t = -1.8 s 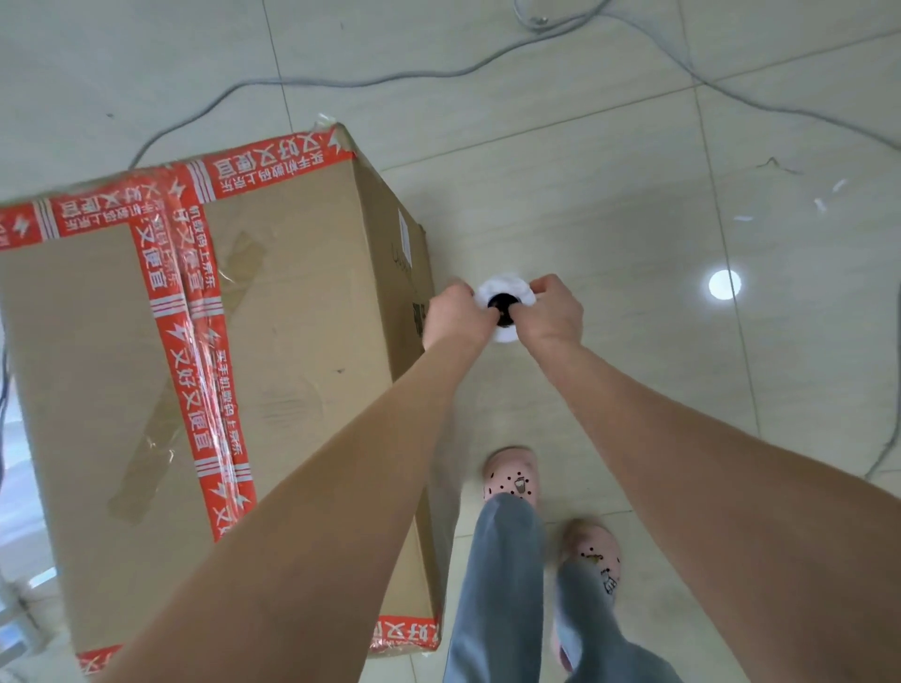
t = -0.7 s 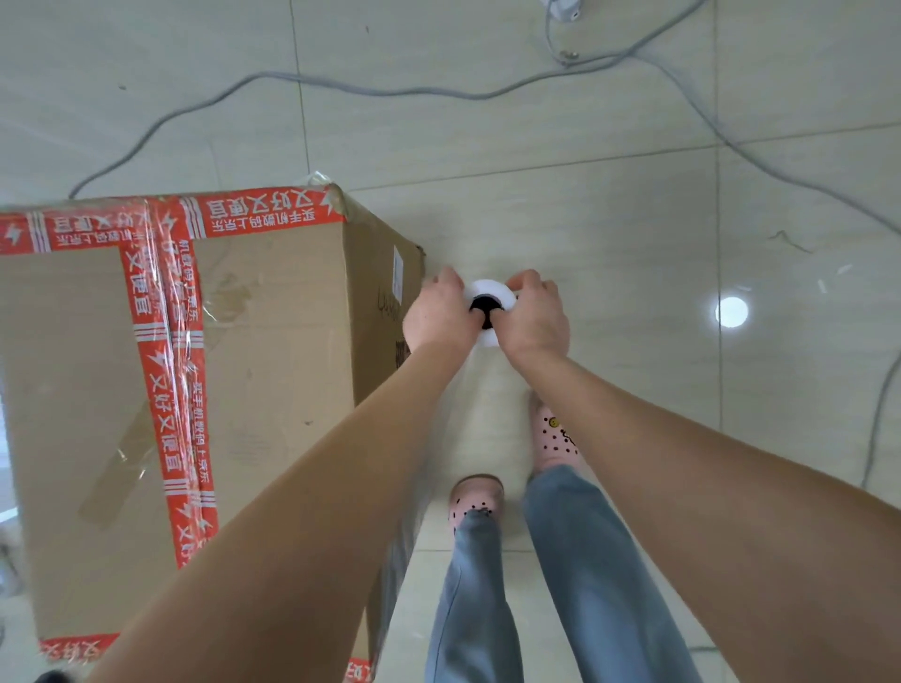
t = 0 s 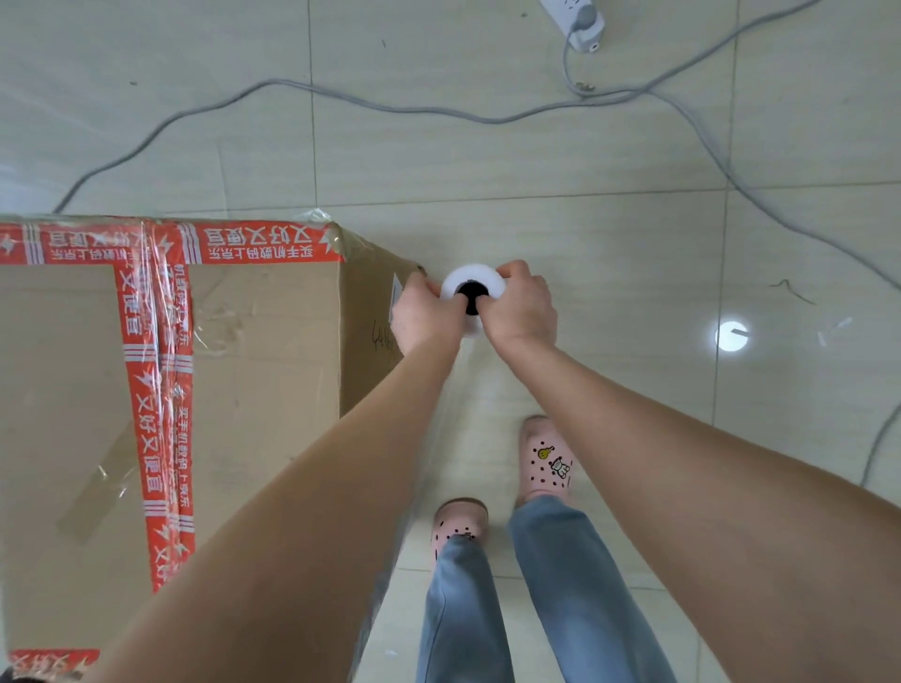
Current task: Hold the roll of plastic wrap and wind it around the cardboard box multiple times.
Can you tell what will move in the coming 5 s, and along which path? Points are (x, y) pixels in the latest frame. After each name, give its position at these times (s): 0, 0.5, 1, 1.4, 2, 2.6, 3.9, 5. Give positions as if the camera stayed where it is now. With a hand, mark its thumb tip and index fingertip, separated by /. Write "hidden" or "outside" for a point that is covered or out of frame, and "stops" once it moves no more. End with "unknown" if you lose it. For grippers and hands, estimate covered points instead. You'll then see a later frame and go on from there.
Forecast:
roll of clear plastic wrap: (473, 297) (493, 283) (463, 218) (459, 215) (424, 182) (443, 189) (397, 182) (359, 152)
left hand: (456, 296)/(441, 297) (471, 269)/(480, 252) (445, 217)/(429, 215) (436, 204)/(448, 209) (400, 174)/(415, 178) (389, 200)/(397, 203) (348, 204)/(361, 207) (338, 152)/(331, 155)
right hand: (490, 292)/(499, 274) (504, 273)/(500, 261) (473, 222)/(494, 205) (472, 215)/(475, 201) (441, 172)/(435, 161) (462, 178)/(457, 157) (423, 175)/(408, 170) (366, 143)/(381, 127)

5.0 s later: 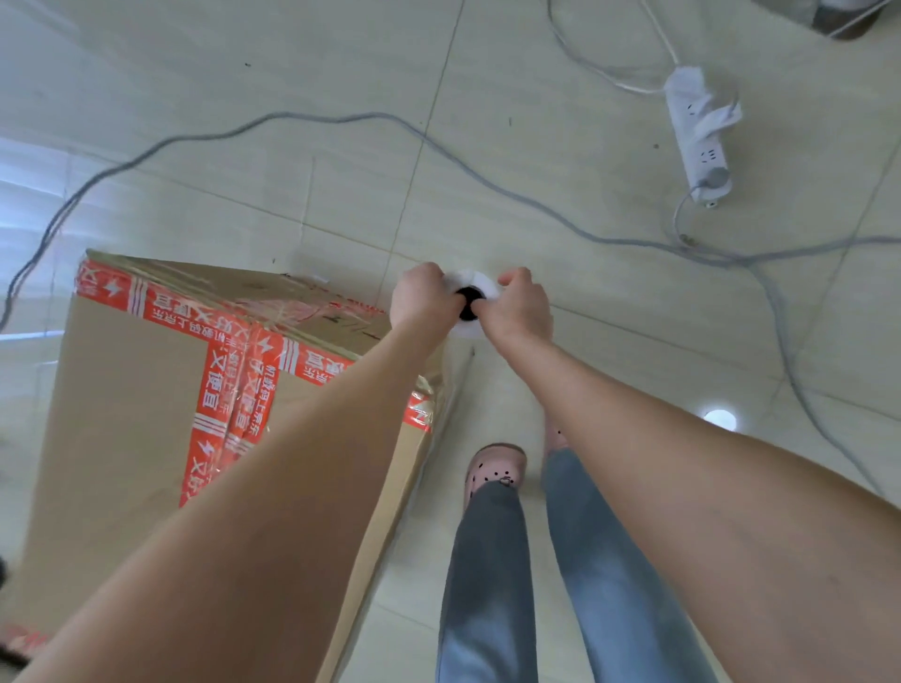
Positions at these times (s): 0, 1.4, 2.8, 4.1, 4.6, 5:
roll of clear plastic wrap: (469, 301) (381, 235) (298, 201) (207, 183) (188, 178) (142, 179)
left hand: (450, 296)/(441, 293) (371, 234)/(356, 248) (282, 212)/(276, 218) (186, 192)/(186, 181) (170, 190)/(175, 194) (133, 192)/(124, 207)
right hand: (480, 301)/(497, 281) (393, 230)/(398, 226) (299, 188)/(300, 179) (205, 179)/(206, 162) (182, 163)/(186, 161) (141, 167)/(149, 160)

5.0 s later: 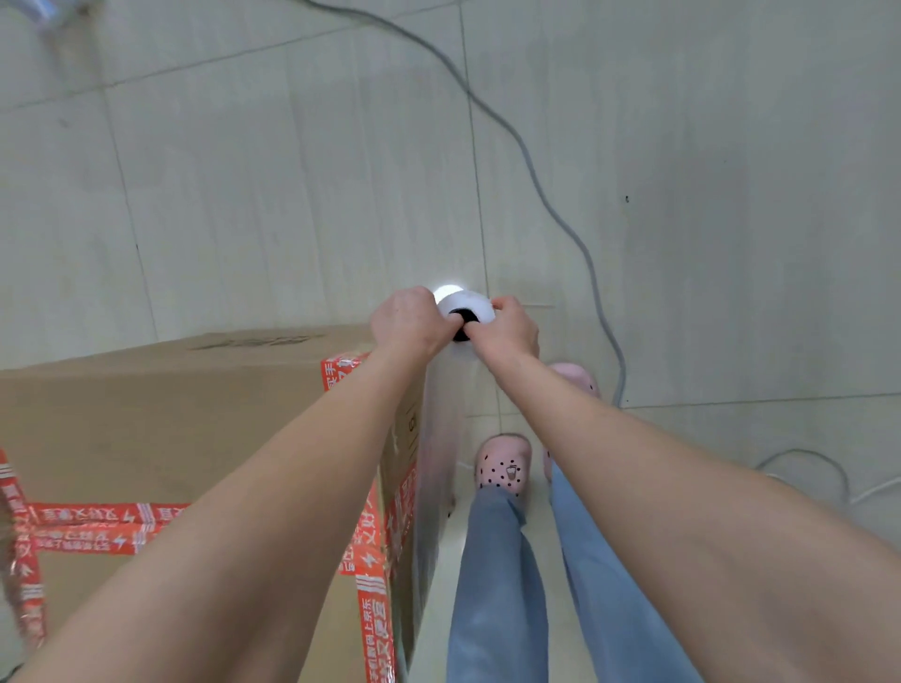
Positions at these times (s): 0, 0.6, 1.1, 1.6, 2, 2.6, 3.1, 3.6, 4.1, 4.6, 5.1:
roll of clear plastic wrap: (463, 321) (424, 280) (406, 279) (335, 247) (332, 246) (265, 246) (254, 274) (233, 270) (178, 276) (161, 260) (127, 272)
left hand: (446, 315)/(427, 324) (401, 282)/(397, 291) (389, 274)/(393, 261) (324, 254)/(329, 276) (313, 246)/(314, 228) (257, 259)/(262, 273) (235, 291)/(246, 281) (210, 284)/(225, 279) (177, 287)/(193, 297) (144, 277)/(156, 275) (119, 286)/(124, 294)
right hand: (475, 324)/(485, 302) (441, 272)/(440, 245) (410, 270)/(426, 249) (334, 228)/(345, 205) (330, 232)/(335, 210) (259, 223)/(250, 214) (244, 261)/(247, 249) (220, 259)/(220, 254) (167, 269)/(186, 249) (147, 245)/(156, 242) (113, 256)/(110, 265)

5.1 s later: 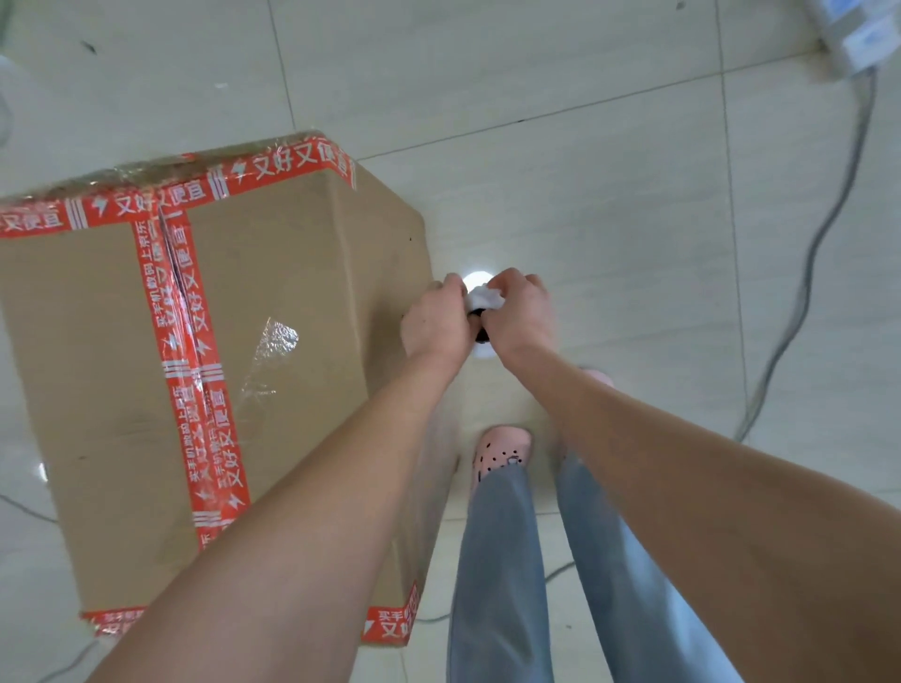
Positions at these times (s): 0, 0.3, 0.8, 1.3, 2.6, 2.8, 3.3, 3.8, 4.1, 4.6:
roll of clear plastic wrap: (481, 318) (490, 308) (462, 263) (470, 252) (470, 161) (447, 125) (421, 112) (367, 93) (356, 99) (348, 88)
left hand: (464, 311)/(456, 300) (467, 290)/(472, 280) (453, 257)/(437, 262) (446, 243)/(455, 230) (446, 139)/(455, 145) (427, 116)/(423, 118) (401, 105)/(407, 110) (350, 88)/(342, 96) (335, 92)/(334, 94) (325, 76)/(335, 79)
right hand: (498, 310)/(489, 290) (503, 302)/(500, 278) (483, 259)/(488, 231) (480, 245)/(480, 227) (486, 147)/(479, 136) (465, 103)/(459, 89) (422, 100)/(439, 92) (378, 75)/(381, 63) (355, 82)/(381, 83) (349, 71)/(357, 62)

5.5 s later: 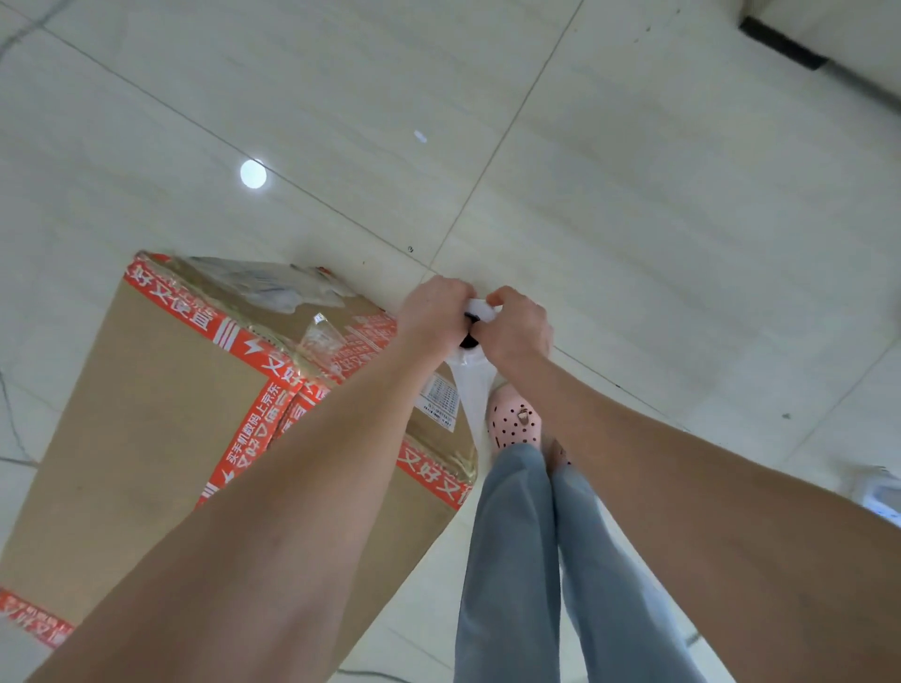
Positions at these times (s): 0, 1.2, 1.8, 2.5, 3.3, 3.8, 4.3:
roll of clear plastic wrap: (473, 328) (395, 230) (387, 222) (303, 200) (271, 182) (197, 175) (185, 193)
left hand: (460, 314)/(465, 309) (380, 235)/(375, 248) (363, 231)/(367, 234) (297, 204)/(297, 229) (246, 181)/(255, 185) (191, 190)/(178, 204) (179, 214)/(172, 212)
right hand: (482, 320)/(488, 299) (398, 215)/(404, 191) (391, 208)/(380, 201) (295, 188)/(313, 165) (257, 161)/(263, 156) (199, 168)/(201, 159) (195, 183)/(177, 170)

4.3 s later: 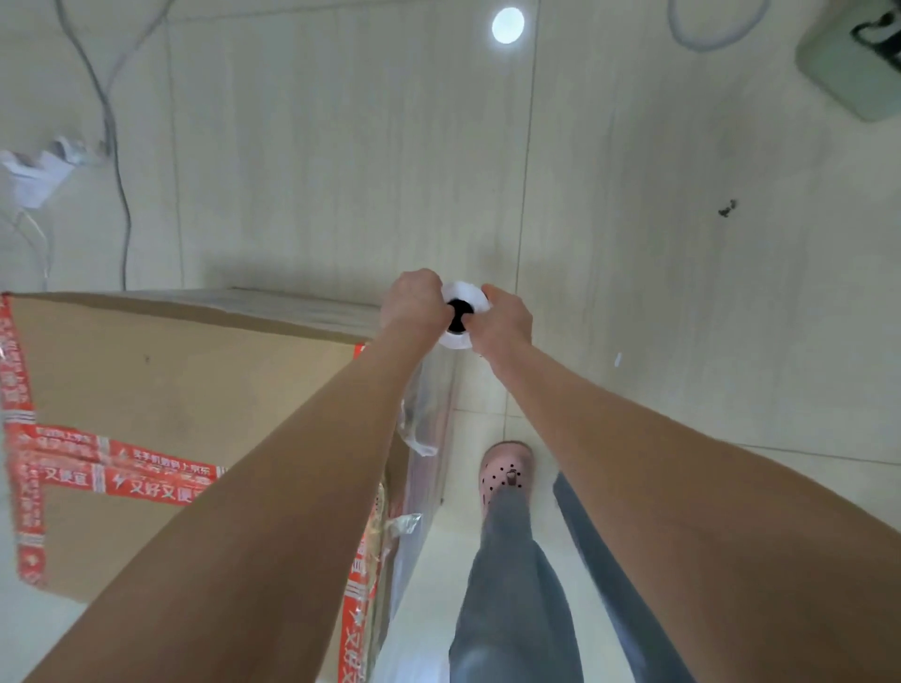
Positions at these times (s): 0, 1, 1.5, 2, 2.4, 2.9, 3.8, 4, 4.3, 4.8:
roll of clear plastic wrap: (459, 314) (402, 248) (375, 232) (339, 204) (323, 188) (296, 168) (240, 199) (242, 200) (241, 194) (200, 203)
left hand: (437, 306)/(435, 305) (400, 255)/(390, 272) (356, 231)/(358, 235) (312, 199)/(318, 193) (306, 189)/(300, 191) (269, 173)/(269, 161) (227, 212)/(220, 217) (231, 212)/(223, 217) (227, 206)/(229, 197) (197, 217)/(202, 231)
right hand: (473, 319)/(476, 315) (404, 245)/(433, 234) (378, 220)/(389, 200) (340, 191)/(343, 176) (327, 163)/(316, 154) (293, 156)/(292, 150) (239, 173)/(231, 177) (238, 178)/(229, 178) (227, 172)/(222, 180) (187, 192)/(197, 180)

